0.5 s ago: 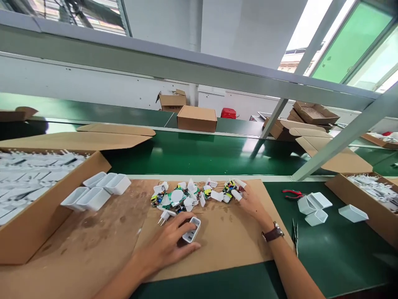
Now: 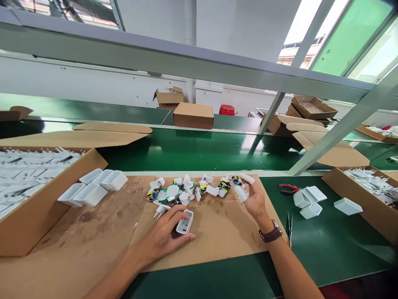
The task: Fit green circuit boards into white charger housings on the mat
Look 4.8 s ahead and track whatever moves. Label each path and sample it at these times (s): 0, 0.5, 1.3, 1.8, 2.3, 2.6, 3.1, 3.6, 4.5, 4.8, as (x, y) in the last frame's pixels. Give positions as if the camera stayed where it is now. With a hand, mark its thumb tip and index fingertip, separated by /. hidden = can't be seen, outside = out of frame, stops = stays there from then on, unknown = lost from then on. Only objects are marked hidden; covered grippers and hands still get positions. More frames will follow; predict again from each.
green circuit board with wired white plug cap: (239, 189) (203, 226) (206, 213) (198, 221) (196, 220) (195, 222) (196, 222) (196, 222) (196, 223) (194, 226)
left hand: (191, 232)/(188, 219) (187, 233)/(188, 207) (185, 233)/(189, 204) (188, 228)/(191, 202) (187, 228)/(191, 203) (187, 228)/(192, 204) (187, 228)/(192, 204) (188, 227)/(193, 204) (191, 236)/(196, 207) (186, 234)/(194, 204)
right hand: (236, 185)/(237, 174) (207, 242)/(199, 213) (214, 219)/(204, 205) (211, 230)/(203, 211) (209, 230)/(200, 212) (210, 230)/(199, 213) (209, 230)/(199, 212) (210, 231)/(199, 214) (203, 235)/(198, 211) (214, 217)/(202, 209)

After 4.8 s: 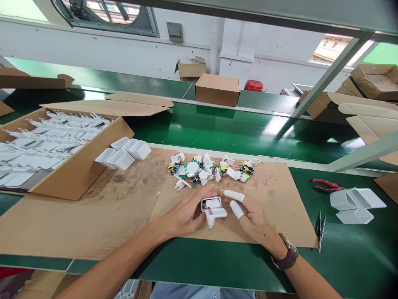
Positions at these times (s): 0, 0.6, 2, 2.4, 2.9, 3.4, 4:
white charger housing: (211, 204) (211, 206) (212, 207) (211, 207) (211, 207) (214, 213) (210, 206)
green circuit board with wired white plug cap: (213, 207) (213, 206) (211, 204) (208, 204) (209, 200) hidden hidden
left hand: (204, 212)/(215, 185) (208, 221)/(206, 185) (202, 197)/(207, 203) (201, 197)/(208, 199) (205, 203)/(209, 188) (214, 235)/(210, 197) (210, 221)/(204, 183)
right hand: (235, 203)/(223, 193) (224, 215)/(212, 209) (220, 214)/(219, 199) (217, 216)/(206, 204) (222, 210)/(212, 200) (219, 205)/(215, 208) (220, 212)/(215, 200)

